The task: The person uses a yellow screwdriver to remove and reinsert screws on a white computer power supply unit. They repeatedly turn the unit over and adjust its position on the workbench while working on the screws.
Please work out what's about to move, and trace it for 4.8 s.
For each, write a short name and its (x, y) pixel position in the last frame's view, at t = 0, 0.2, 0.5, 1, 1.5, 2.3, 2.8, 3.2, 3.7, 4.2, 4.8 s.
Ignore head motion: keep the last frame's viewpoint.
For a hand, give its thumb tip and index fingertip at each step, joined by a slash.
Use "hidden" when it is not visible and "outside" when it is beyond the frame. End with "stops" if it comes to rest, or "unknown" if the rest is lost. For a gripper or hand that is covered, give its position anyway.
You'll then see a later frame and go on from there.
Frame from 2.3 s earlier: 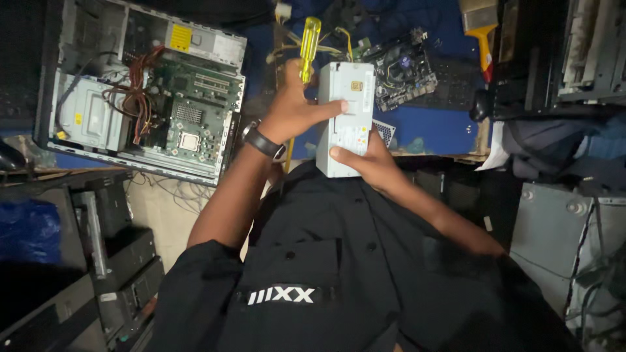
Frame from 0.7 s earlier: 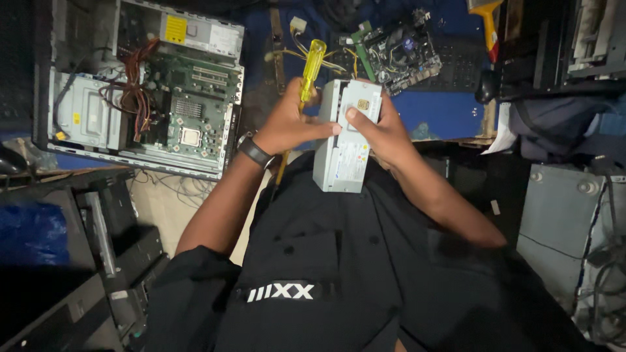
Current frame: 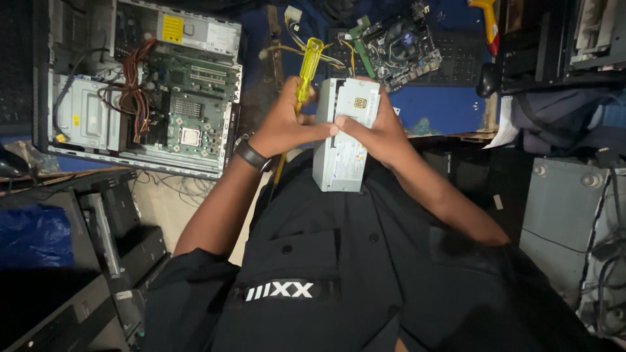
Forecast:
yellow screwdriver: (304, 83) (309, 91) (304, 91) (302, 95) (300, 98) (302, 104) (301, 106) (299, 104) (300, 107) (305, 111) (312, 118)
left hand: (330, 130)/(312, 92) (336, 141)/(314, 90) (331, 140)/(307, 90) (326, 142)/(307, 97) (325, 143)/(307, 98) (328, 137)/(306, 105) (325, 135)/(302, 107) (323, 136)/(300, 107) (322, 136)/(300, 110) (334, 146)/(306, 117) (333, 140)/(308, 123)
right hand: (342, 120)/(356, 84) (344, 115)/(353, 85) (338, 160)/(348, 90) (336, 162)/(349, 91) (339, 163)/(350, 92) (337, 162)/(345, 100) (334, 162)/(338, 101) (333, 162)/(346, 97) (328, 165)/(337, 97) (350, 117)/(358, 89) (341, 118)/(354, 92)

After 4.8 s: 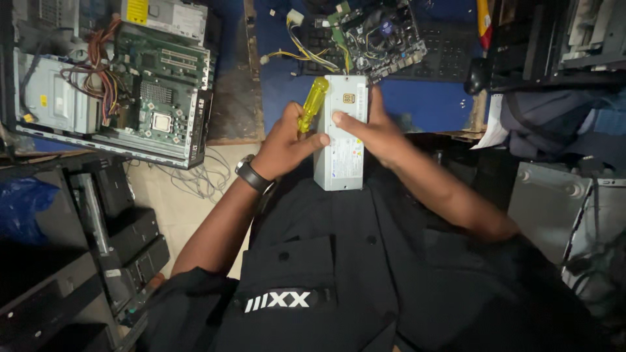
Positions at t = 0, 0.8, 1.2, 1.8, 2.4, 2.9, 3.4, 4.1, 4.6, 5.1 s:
white power supply unit: (341, 132) (330, 130) (310, 114) (311, 147) (326, 137) (313, 126) (315, 123) (306, 118) (314, 99) (314, 99)
yellow screwdriver: (308, 114) (302, 129) (248, 120) (272, 144) (264, 127) (272, 110) (270, 108) (265, 155) (337, 137) (393, 106)
left hand: (329, 139)/(304, 120) (310, 143)/(298, 129) (274, 142)/(261, 99) (304, 179)/(294, 125) (295, 155)/(279, 114) (289, 122)/(282, 118) (287, 117)/(277, 113) (271, 162)/(261, 167) (341, 136)/(343, 118) (407, 127)/(421, 115)
right hand: (338, 116)/(353, 88) (355, 132)/(319, 107) (307, 159)/(336, 78) (311, 170)/(307, 114) (356, 154)/(355, 119) (341, 106)/(338, 109) (333, 100)/(339, 106) (340, 115)/(350, 105) (358, 155)/(356, 137) (404, 136)/(420, 144)

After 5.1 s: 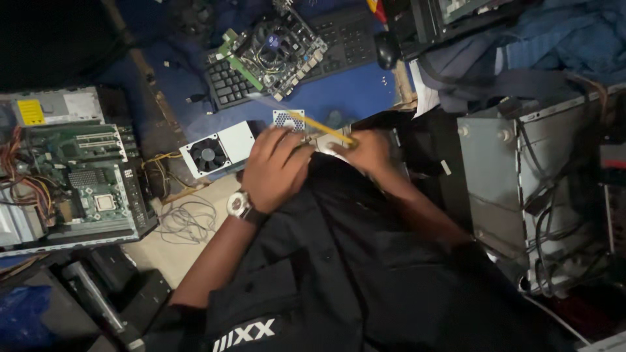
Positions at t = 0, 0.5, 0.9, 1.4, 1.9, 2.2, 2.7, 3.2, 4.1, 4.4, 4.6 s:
yellow screwdriver: (313, 123) (394, 54) (385, 50) (362, 67) (324, 80) (279, 94) (253, 123) (261, 187) (250, 194) stops
small metal screw: hidden hidden hidden hidden hidden (283, 162) (233, 172) (172, 163) (163, 168) (168, 161) (173, 157)
left hand: (303, 159)/(309, 145) (269, 155)/(265, 149) (244, 163)/(240, 158) (244, 164)/(241, 159) (286, 147)/(293, 140) (275, 164)/(281, 157) (225, 174)/(234, 168) (166, 166)/(168, 159) (160, 172)/(159, 158) (166, 167)/(169, 157) (168, 161)/(171, 153)
right hand: (333, 148)/(353, 149) (391, 87)/(397, 84) (386, 82)/(388, 82) (386, 88)/(387, 82) (312, 133)/(312, 137) (286, 162)/(288, 160) (284, 175)/(276, 163) (295, 219)/(290, 206) (287, 224)/(281, 212) stops

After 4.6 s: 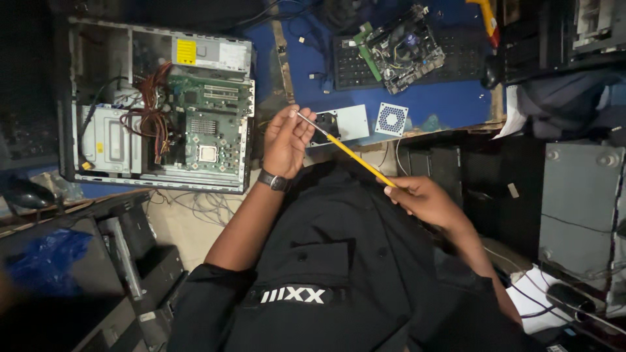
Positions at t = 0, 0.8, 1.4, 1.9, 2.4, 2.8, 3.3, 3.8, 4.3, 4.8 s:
yellow screwdriver: (357, 158) (373, 147) (370, 149) (369, 148) (401, 140) (395, 114) (381, 101) (379, 102) (377, 103) (377, 108)
small metal screw: (296, 112) (311, 99) (300, 103) (298, 102) hidden hidden hidden hidden hidden hidden
left hand: (292, 115)/(295, 109) (304, 103)/(309, 98) (295, 103)/(300, 101) (301, 110)/(304, 106) (319, 124)/(313, 112) (363, 129)/(368, 118) (353, 118)/(354, 108) (351, 118)/(355, 108) (351, 119)/(355, 107) (356, 122)/(360, 107)
right hand: (388, 192)/(377, 182) (403, 183)/(394, 174) (414, 195)/(408, 173) (414, 181)/(412, 163) (444, 171)/(458, 160) (381, 129)/(394, 91) (370, 110)/(374, 79) (367, 112)/(370, 81) (366, 113)/(370, 84) (368, 120)/(378, 93)

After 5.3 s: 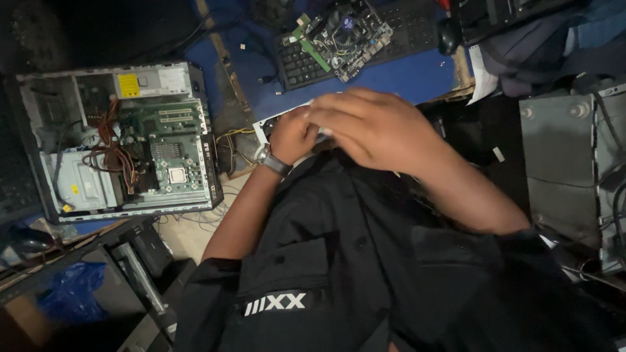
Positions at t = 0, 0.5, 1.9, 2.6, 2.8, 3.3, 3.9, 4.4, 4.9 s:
white power supply unit: (276, 123) (276, 123) (293, 131) (292, 132) (290, 131) (293, 130) (295, 140) (288, 137) (284, 122)
yellow screwdriver: (321, 129) (331, 115) (324, 118) (324, 129) (338, 123) (382, 114) (385, 120) (381, 123) (383, 116)
left hand: (321, 122)/(327, 110) (329, 116)/(333, 98) (280, 153)/(271, 113) (282, 157)/(270, 116) (276, 148)/(268, 114) (283, 153)/(273, 118) (277, 157)/(276, 133) (275, 158)/(262, 121) (272, 148)/(255, 119)
right hand: (334, 138)/(322, 117) (329, 117)/(341, 102) (349, 115)/(360, 116) (358, 144)/(361, 146) (371, 129)/(375, 129) (421, 143)/(420, 158) (413, 146)/(406, 161) (407, 151)/(401, 165) (412, 144)/(405, 159)

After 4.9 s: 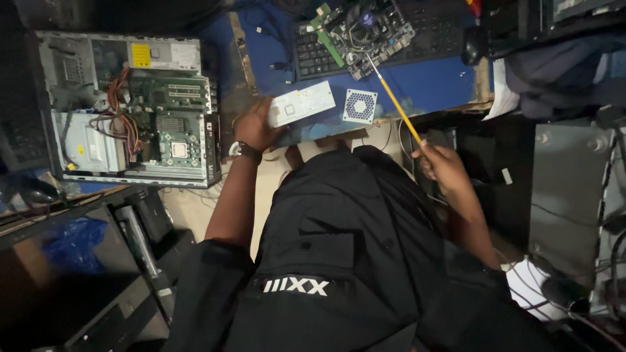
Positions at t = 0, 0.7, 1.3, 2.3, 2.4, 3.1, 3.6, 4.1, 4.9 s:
white power supply unit: (300, 105) (332, 91) stops
yellow screwdriver: (401, 111) (346, 94) (305, 130) (311, 131) (321, 127) (340, 129) (318, 120) (370, 143) (359, 141)
small metal screw: hidden hidden hidden hidden hidden (363, 136) (339, 135) (270, 114) (278, 122)
left hand: (284, 129)/(271, 97) (347, 83)/(356, 85) (318, 125)/(316, 119) (337, 134)/(337, 128) (346, 130)/(349, 124) (357, 138)/(361, 135) (335, 132)/(339, 134) (261, 115)/(253, 108) (274, 124)/(275, 114)
right hand: (425, 144)/(416, 158) (392, 121)/(385, 126) (483, 79)/(490, 70) (466, 67)/(465, 67) (433, 81)/(431, 81) (366, 137)/(371, 126) (338, 164)/(333, 154) (392, 166)/(387, 153) (399, 165)/(395, 147)

